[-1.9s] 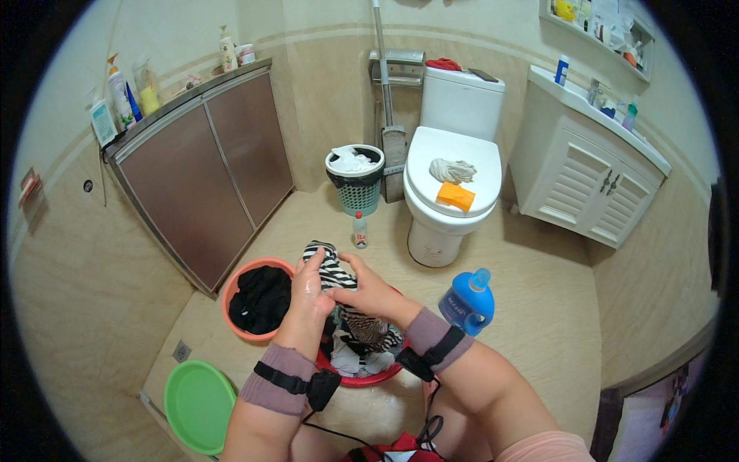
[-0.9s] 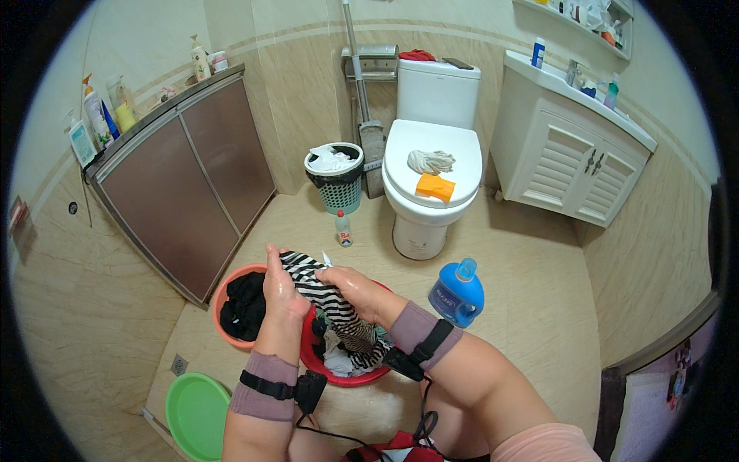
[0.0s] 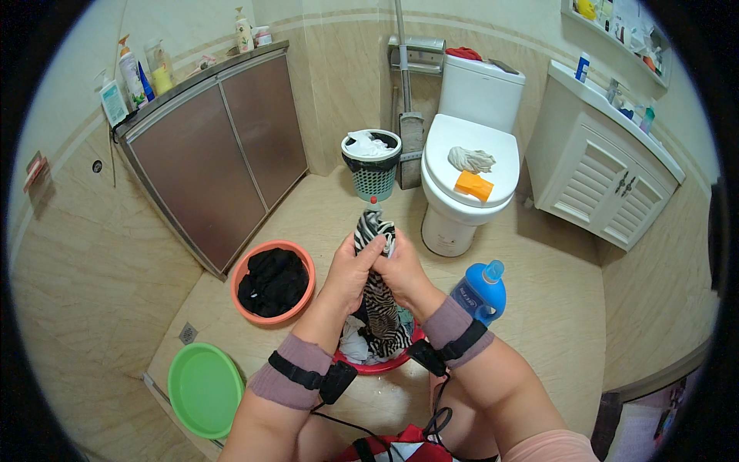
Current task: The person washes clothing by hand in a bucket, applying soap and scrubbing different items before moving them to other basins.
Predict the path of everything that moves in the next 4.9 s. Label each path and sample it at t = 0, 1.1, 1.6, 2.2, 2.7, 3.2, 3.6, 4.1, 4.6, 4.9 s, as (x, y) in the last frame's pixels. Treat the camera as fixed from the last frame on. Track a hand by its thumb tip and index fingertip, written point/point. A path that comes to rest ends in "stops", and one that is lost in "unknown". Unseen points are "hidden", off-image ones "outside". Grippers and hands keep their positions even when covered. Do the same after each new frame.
black-and-white striped garment: (379, 289) (384, 294) (355, 279) (351, 290) (381, 308) (384, 313) (382, 289) (388, 321) (385, 311) (385, 292)
left hand: (367, 231)/(375, 230) (356, 243)/(378, 246) (342, 242)/(363, 248) (342, 239)/(360, 247) (357, 237)/(374, 244) (359, 241)/(372, 246) (355, 236)/(376, 242) (365, 245)/(386, 254) (371, 241)/(387, 247) (363, 233)/(386, 242)
right hand: (361, 256)/(365, 233) (363, 238)/(371, 241) (343, 261)/(350, 253) (344, 270)/(350, 268) (359, 252)/(367, 253) (357, 250)/(368, 256) (386, 219)/(388, 231) (363, 249)/(377, 253) (366, 246)/(374, 250) (379, 228)/(384, 237)

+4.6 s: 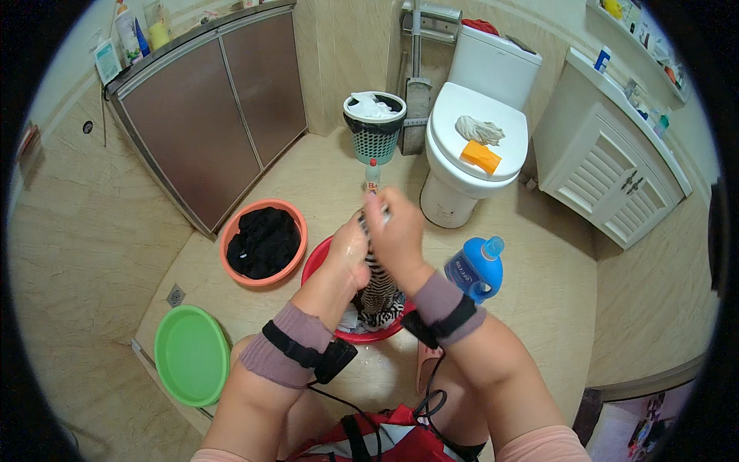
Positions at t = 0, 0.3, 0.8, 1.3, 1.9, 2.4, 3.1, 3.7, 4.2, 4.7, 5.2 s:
black-and-white striped garment: (378, 280) (379, 259) (364, 311) (379, 268) (374, 251) (366, 313) (380, 260) (361, 233) (374, 284) (379, 300) (383, 265)
left hand: (368, 202)/(384, 209) (359, 193)/(384, 204) (351, 197)/(367, 207) (356, 199)/(370, 211) (340, 184)/(367, 198) (326, 183)/(343, 212) (368, 198)/(378, 205) (337, 185)/(351, 185) (337, 191)/(357, 200) (334, 200)/(360, 206) (326, 187)/(348, 195)
right hand: (362, 206)/(371, 212) (377, 188)/(381, 198) (337, 233)/(349, 226) (370, 196)/(374, 192) (397, 179)/(386, 191) (337, 228)/(343, 224) (386, 185)/(383, 186) (342, 246)/(358, 191) (345, 214)/(355, 214) (345, 218)/(356, 217) (359, 213)/(364, 196)

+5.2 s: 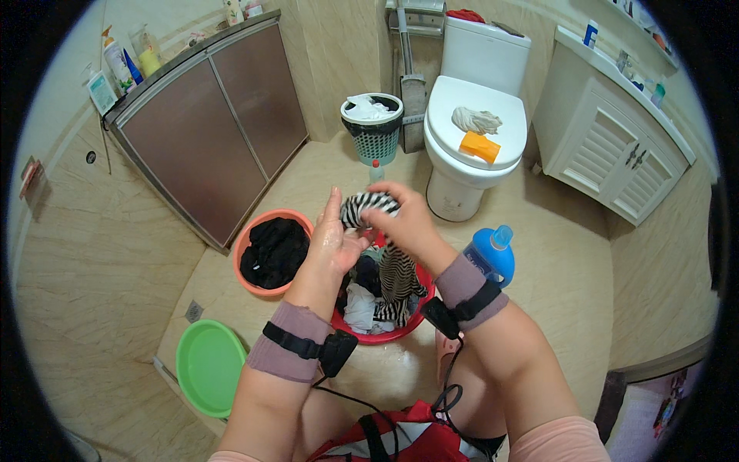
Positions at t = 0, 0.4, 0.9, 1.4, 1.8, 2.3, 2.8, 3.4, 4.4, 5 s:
black-and-white striped garment: (395, 263) (386, 304) (390, 261) (344, 231) (392, 304) (354, 237) (367, 230) (337, 256) (352, 221) (384, 295)
left hand: (335, 191)/(356, 197) (353, 197)/(365, 202) (356, 196)/(375, 202) (320, 192)/(320, 188) (335, 204)/(360, 210) (352, 199)/(367, 206) (350, 195)/(358, 197) (331, 203)/(352, 216) (326, 186)/(329, 180) (348, 197)/(365, 209)
right hand: (367, 214)/(372, 197) (348, 233)/(358, 229) (378, 193)/(384, 197) (340, 244)/(348, 219) (348, 226)/(358, 225) (352, 221)/(363, 217) (354, 232)/(360, 220) (329, 244)/(344, 239) (351, 227)/(360, 212) (352, 218)/(364, 219)

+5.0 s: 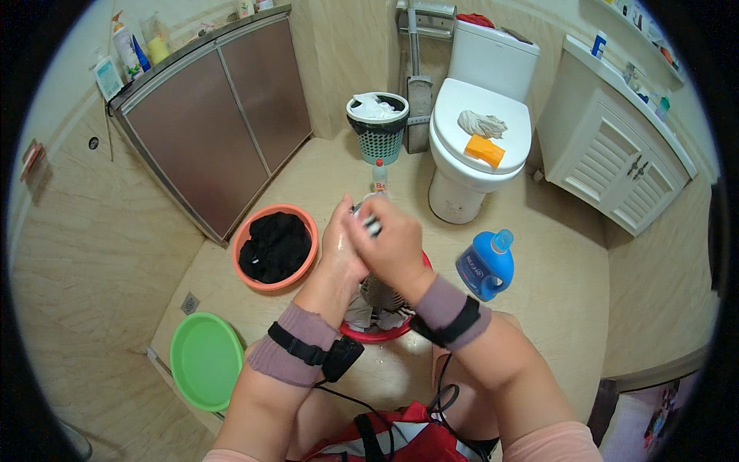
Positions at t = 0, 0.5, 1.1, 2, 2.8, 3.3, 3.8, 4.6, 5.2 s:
black-and-white striped garment: (383, 293) (392, 262) (360, 214) (391, 279) (396, 280) (386, 304) (380, 240) (361, 241) (382, 271)
left hand: (350, 195)/(367, 208) (350, 194)/(371, 193) (347, 195)/(359, 202) (342, 192)/(373, 200) (353, 197)/(376, 207) (347, 203)/(366, 206) (326, 186)/(355, 185) (345, 192)/(368, 199) (361, 211)/(369, 207)
right hand: (354, 216)/(366, 217) (373, 194)/(382, 192) (341, 247)/(347, 238) (365, 206)/(376, 210) (369, 208)/(380, 207) (358, 216)/(366, 218) (392, 197)/(368, 219) (352, 266)/(351, 242) (361, 216)/(373, 211)

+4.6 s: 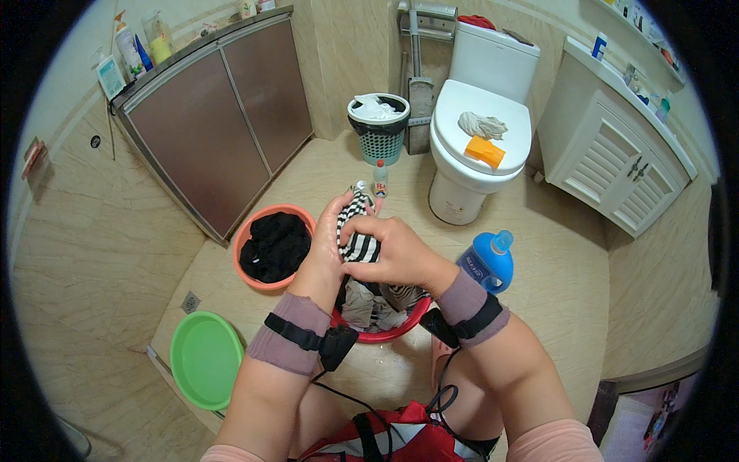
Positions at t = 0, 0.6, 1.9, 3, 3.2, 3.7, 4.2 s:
black-and-white striped garment: (361, 240) (382, 270) (389, 285) (380, 297) (384, 280) (386, 256) (397, 239)
left hand: (346, 191)/(369, 198) (361, 210)/(370, 207) (356, 201)/(372, 206) (362, 210)/(375, 207) (368, 204)/(382, 203) (355, 200)/(370, 192) (394, 236)/(394, 240)
right hand: (352, 264)/(351, 241) (362, 215)/(374, 210) (353, 216)/(367, 212) (358, 217)/(372, 214) (362, 214)/(374, 211) (384, 191)/(398, 202) (389, 208)/(390, 195)

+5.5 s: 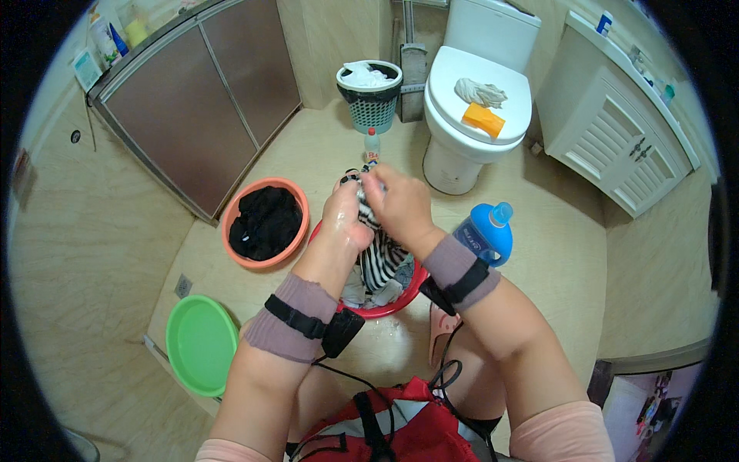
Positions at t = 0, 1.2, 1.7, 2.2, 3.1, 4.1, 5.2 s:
black-and-white striped garment: (376, 243) (364, 191) (370, 193) (350, 197) (389, 184) (349, 198) (369, 198)
left hand: (363, 182)/(371, 176) (349, 168)/(365, 163) (356, 164)/(352, 151) (331, 163)/(343, 168) (402, 223)/(379, 172) (343, 180)/(341, 160) (389, 179)/(361, 137)
right hand: (360, 187)/(368, 188) (351, 202)/(360, 189) (352, 207)/(369, 147) (353, 219)/(351, 194) (437, 144)/(413, 139) (380, 194)/(382, 161) (353, 196)/(349, 169)

